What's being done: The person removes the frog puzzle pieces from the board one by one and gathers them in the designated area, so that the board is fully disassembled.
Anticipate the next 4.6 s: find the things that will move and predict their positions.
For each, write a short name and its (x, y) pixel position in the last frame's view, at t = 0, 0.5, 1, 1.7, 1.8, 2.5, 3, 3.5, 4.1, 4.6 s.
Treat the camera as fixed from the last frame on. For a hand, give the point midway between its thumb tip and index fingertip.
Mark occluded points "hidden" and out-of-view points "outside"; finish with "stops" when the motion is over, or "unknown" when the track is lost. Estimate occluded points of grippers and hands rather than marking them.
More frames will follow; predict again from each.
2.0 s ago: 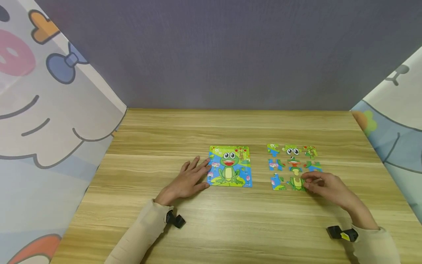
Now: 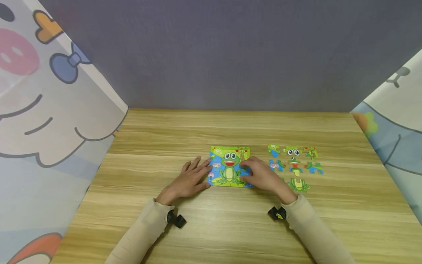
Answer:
blue and green frog puzzle corner piece: (245, 178) (244, 177) (244, 176) (245, 176) (246, 175) (267, 174) (283, 173) (305, 176) (323, 184) hidden
right hand: (240, 176) (241, 179) (242, 179) (246, 174) (247, 172) (270, 170) (290, 169) (313, 173) (331, 182) unknown

